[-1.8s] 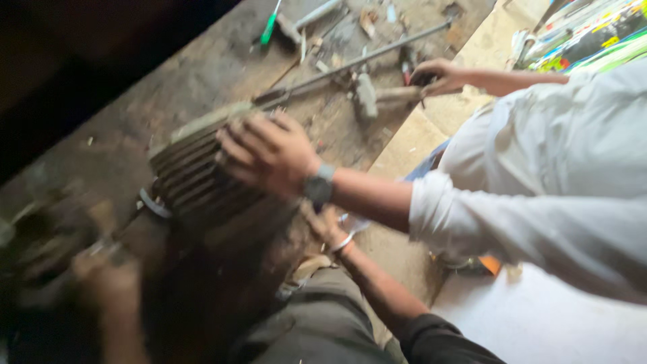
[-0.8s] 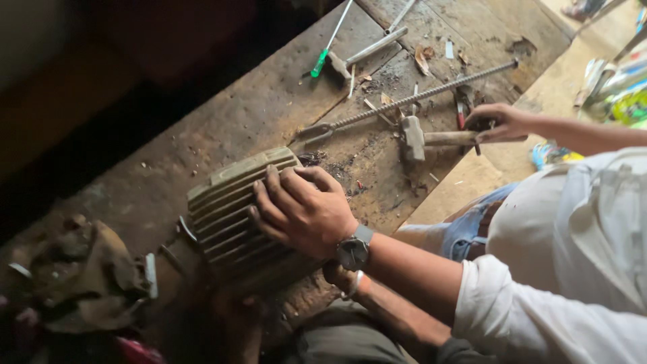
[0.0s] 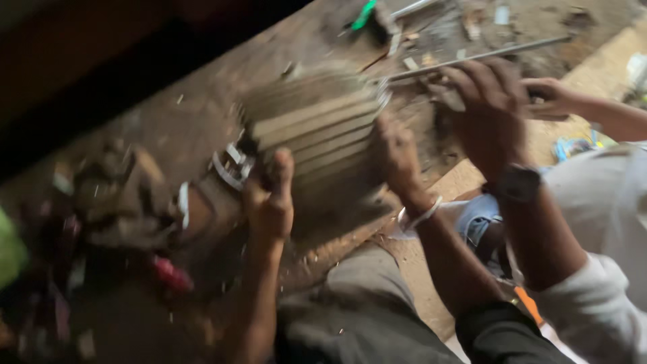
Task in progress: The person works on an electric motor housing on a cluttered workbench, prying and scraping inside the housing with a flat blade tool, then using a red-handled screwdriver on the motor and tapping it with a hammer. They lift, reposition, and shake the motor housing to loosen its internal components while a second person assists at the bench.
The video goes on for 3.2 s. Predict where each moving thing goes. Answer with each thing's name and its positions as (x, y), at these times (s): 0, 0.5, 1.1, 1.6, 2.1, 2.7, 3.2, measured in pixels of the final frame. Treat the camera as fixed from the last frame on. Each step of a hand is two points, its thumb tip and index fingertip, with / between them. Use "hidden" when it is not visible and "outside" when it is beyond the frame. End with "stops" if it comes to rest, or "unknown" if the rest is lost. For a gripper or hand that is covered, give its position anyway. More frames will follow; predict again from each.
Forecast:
grey-green finned motor housing: (318, 150) (295, 84) (308, 86) (353, 119) (395, 136) (388, 150) (366, 161)
left hand: (286, 168)/(292, 172) (290, 114)/(268, 106) (312, 142)/(285, 125) (369, 170)/(343, 158) (387, 224)/(375, 193) (349, 159)/(344, 152) (349, 171)/(340, 163)
right hand: (379, 113)/(380, 118) (343, 32)/(329, 53) (395, 122)/(370, 105) (425, 113)/(434, 98) (478, 112)/(474, 113) (480, 146)/(494, 119) (395, 148)/(410, 145)

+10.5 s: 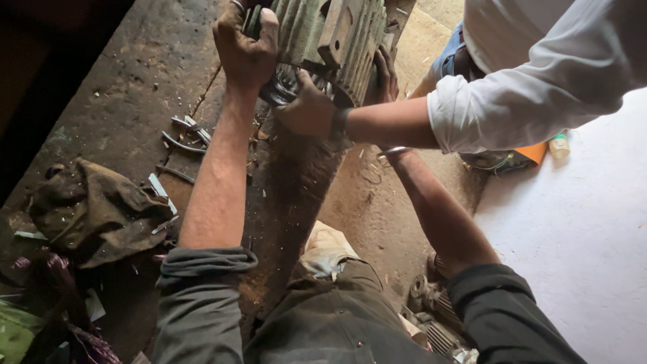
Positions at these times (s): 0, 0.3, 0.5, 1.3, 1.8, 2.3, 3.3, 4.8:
grey-green finned motor housing: (323, 42) (323, 38) (323, 33) (320, 25) (322, 25) (318, 23) (321, 22) (323, 46)
left hand: (268, 4)/(265, 0) (265, 8)/outside (264, 10)/outside (262, 12)/outside (263, 11)/outside (255, 12)/outside (257, 10)/outside (252, 9)/(254, 20)
right hand: (341, 78)/(348, 52) (290, 93)/(266, 94) (295, 98)/(273, 96) (292, 120)/(283, 101) (282, 110)/(278, 81) (279, 115)/(284, 74) (293, 116)/(277, 108) (348, 98)/(384, 57)

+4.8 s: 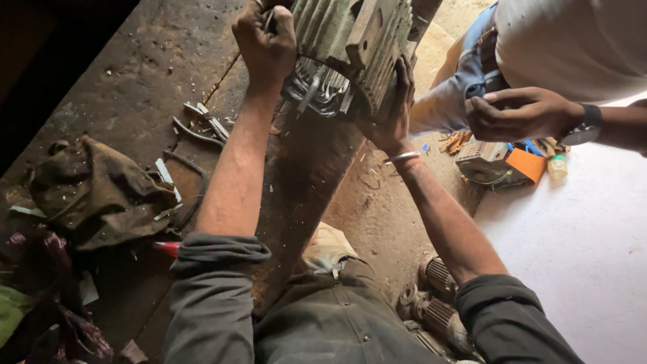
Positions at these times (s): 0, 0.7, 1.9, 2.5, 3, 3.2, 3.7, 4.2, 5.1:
grey-green finned motor housing: (344, 49) (347, 18) (348, 22) (347, 20) (349, 20) (351, 21) (357, 20) (351, 22) (354, 24)
left hand: (278, 5)/(278, 16) (273, 10)/(285, 3) (275, 13)/(287, 0) (275, 13)/(286, 0) (273, 13)/outside (274, 8)/outside (345, 29)/outside (334, 22)/outside (358, 52)/outside
right hand: (361, 102)/(402, 65) (376, 81)/(350, 83) (367, 104)/(344, 97) (368, 108)/(350, 96) (378, 101)/(357, 91) (364, 96)/(385, 65) (355, 78)/(396, 42) (353, 79)/(404, 44) (355, 86)/(407, 51)

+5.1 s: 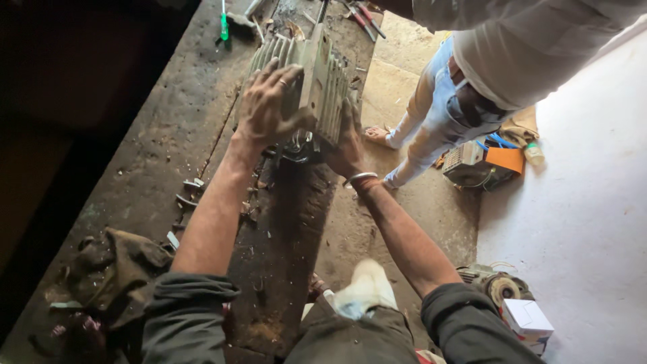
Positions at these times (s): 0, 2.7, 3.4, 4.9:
grey-green finned motor housing: (301, 91) (304, 115) (302, 116) (294, 95)
left hand: (308, 111)/(296, 66) (315, 129)/(293, 91) (316, 126)/(290, 89) (301, 100)/(287, 94)

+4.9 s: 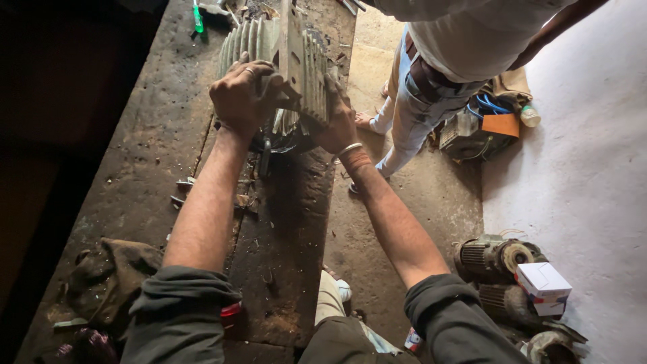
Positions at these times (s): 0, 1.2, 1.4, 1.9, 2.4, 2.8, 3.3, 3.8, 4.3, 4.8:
left hand: (285, 74)/(271, 71) (252, 33)/(236, 52) (273, 48)/(255, 57) (261, 55)/(255, 54) (258, 40)/(257, 56) (285, 74)/(268, 57) (294, 102)/(269, 44) (301, 95)/(289, 51) (307, 109)/(271, 41) (311, 112)/(278, 45)

